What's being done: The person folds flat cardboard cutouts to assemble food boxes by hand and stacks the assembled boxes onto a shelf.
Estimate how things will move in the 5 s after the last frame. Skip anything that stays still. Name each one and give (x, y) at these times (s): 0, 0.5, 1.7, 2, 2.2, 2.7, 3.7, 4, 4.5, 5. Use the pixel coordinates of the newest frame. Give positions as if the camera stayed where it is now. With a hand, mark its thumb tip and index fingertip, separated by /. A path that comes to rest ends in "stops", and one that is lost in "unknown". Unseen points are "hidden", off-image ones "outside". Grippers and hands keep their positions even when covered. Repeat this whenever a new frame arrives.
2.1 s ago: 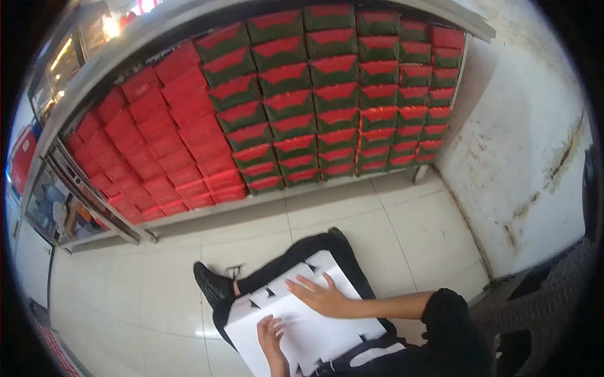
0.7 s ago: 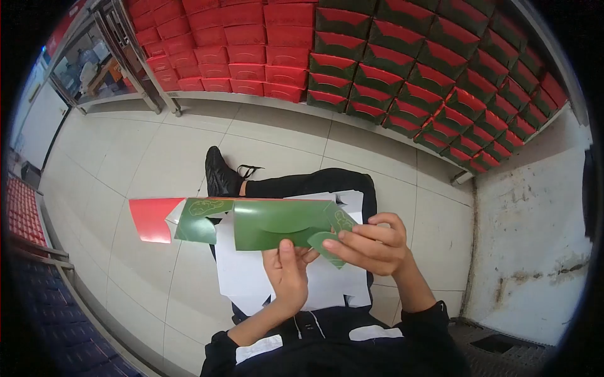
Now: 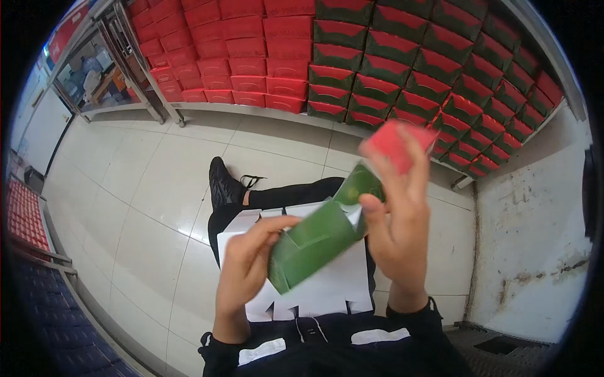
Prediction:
red and green cardboard food box: (328, 226) (315, 195) (260, 198) (256, 188) (246, 202) (262, 209) (283, 197) (289, 190) (256, 180) (325, 195)
left hand: (273, 233)/(276, 204) (300, 273)/(312, 271) (233, 233)/(150, 203) (224, 251)/(215, 231) (261, 231)/(265, 226) (302, 242)/(305, 238) (252, 259)/(227, 230) (241, 262)/(229, 228) (250, 242)/(238, 222) (306, 273)/(210, 223)
right hand: (373, 193)/(377, 158) (357, 262)/(350, 253) (325, 234)/(323, 186) (330, 187)/(334, 154) (324, 200)/(315, 168) (325, 246)/(318, 243) (350, 237)/(338, 204) (370, 231)/(374, 195) (301, 231)/(304, 208) (280, 254)/(275, 243)

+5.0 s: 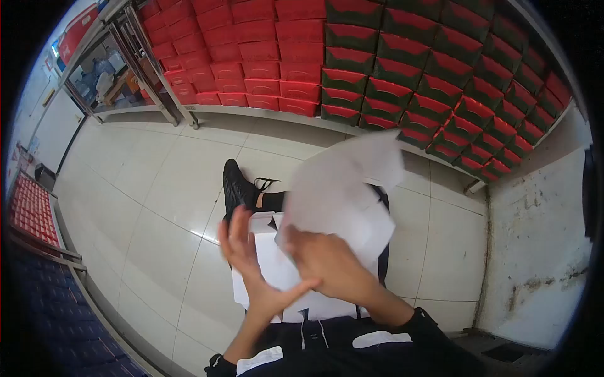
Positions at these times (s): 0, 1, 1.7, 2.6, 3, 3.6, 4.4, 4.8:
red and green cardboard food box: (338, 198) (299, 249) (299, 261) (301, 257) (306, 249) (317, 246) (317, 265) (316, 269)
left hand: (318, 275)/(223, 223) (256, 260)/(247, 242) (272, 296)/(255, 255) (284, 287)/(298, 242) (299, 291)/(300, 240) (329, 286)/(299, 238) (309, 296)/(322, 255) (310, 298)/(325, 263)
right hand: (292, 255)/(288, 244) (348, 253)/(344, 228) (328, 290)/(322, 256) (307, 287)/(295, 260) (316, 288)/(317, 261) (333, 282)/(341, 268) (348, 295)/(333, 278) (345, 291)/(332, 283)

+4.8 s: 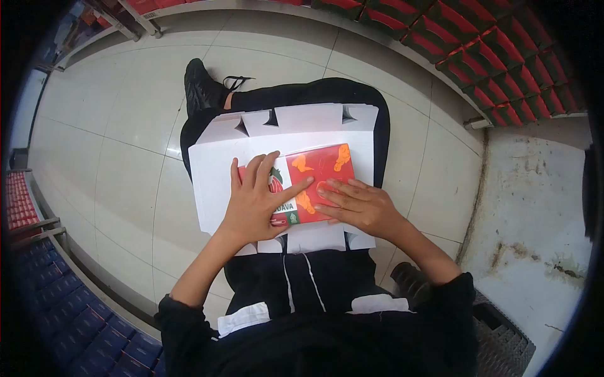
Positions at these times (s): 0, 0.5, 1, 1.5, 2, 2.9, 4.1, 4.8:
red and green cardboard food box: (297, 187) (307, 158) (316, 167) (253, 111) (247, 121) (234, 136) (506, 61) (451, 45)
left hand: (290, 225)/(309, 179) (303, 214)/(282, 141) (315, 208)/(269, 125) (215, 141)/(252, 119) (177, 159)/(232, 98) (220, 180)/(241, 122) (507, 59)/(496, 58) (442, 34)/(433, 40)
right hand: (335, 219)/(319, 207) (350, 185)/(359, 152) (334, 131)/(327, 111) (288, 226)/(270, 211) (278, 217)/(319, 126) (298, 202)/(328, 133) unknown

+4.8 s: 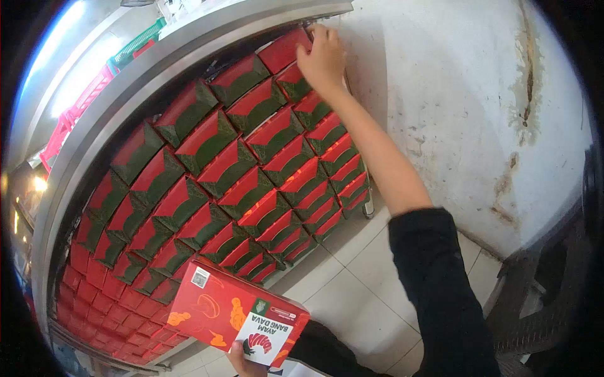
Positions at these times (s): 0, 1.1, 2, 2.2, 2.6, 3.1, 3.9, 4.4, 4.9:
red and green cardboard food box: (240, 316) (351, 91) (306, 79) (308, 64) (310, 62) (309, 68) (314, 112) (242, 148) (171, 174)
left hand: (222, 342)/(235, 325) (261, 84)/(248, 60) (287, 65)/(266, 46) (291, 65)/(268, 47) (286, 69)/(266, 50) (252, 54)/(251, 54) (154, 138)/(142, 124) (152, 160)/(130, 150) (130, 173)/(120, 158)
right hand: (303, 42)/(311, 34) (388, 125)/(408, 85) (350, 96)/(354, 55) (350, 81)/(352, 45) (346, 86)/(358, 53) (346, 90)/(354, 60) (362, 137)/(378, 101) (300, 166)/(306, 134) (223, 190)/(208, 168)

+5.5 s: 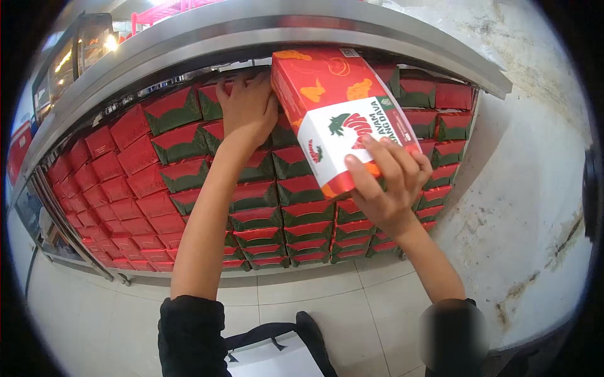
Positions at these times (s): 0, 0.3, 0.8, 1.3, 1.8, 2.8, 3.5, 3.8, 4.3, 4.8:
red and green cardboard food box: (342, 118) (334, 112) (310, 101) (302, 78) (313, 75) (308, 57) hidden hidden hidden hidden
red and green cardboard food box: (272, 360) (272, 360) (272, 360) (272, 360) (272, 360) (272, 360) (272, 360) outside outside outside
left hand: (271, 95)/(271, 74) (263, 92)/(257, 66) (265, 87)/(253, 64) (268, 100)/(260, 65) (263, 105)/(260, 63) (288, 65)/(269, 74) (265, 103)/(256, 83) (227, 362)/(230, 351) outside outside
right hand: (349, 170)/(343, 162) (321, 170)/(314, 162) (295, 136)/(296, 136) (304, 93)/(278, 67) (314, 82)/(349, 63) (314, 62)/(348, 65) (290, 206)/(297, 193) (269, 366)/(265, 345) outside outside

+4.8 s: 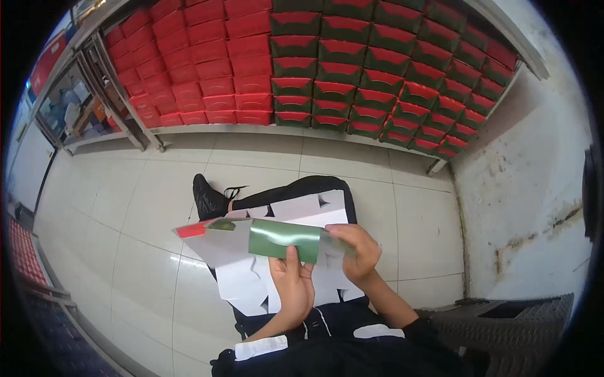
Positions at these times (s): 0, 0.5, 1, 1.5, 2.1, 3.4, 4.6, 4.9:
red and green cardboard food box: (274, 243) (251, 215) (323, 216) (320, 220) (319, 169) (243, 183) (274, 188) (273, 197)
left hand: (287, 248)/(286, 235) (284, 234)/(285, 216) (280, 248)/(289, 224) (302, 267)/(291, 238) (256, 259)/(250, 247) (240, 230)/(229, 199) (306, 218)/(300, 219) (310, 226)/(302, 222)
right hand: (324, 258)/(324, 243) (303, 227)/(296, 215) (332, 194)/(332, 165) (375, 186)/(382, 161) (346, 208)/(352, 199) (331, 173)/(340, 139) (335, 209)/(341, 205) (335, 224)/(341, 220)

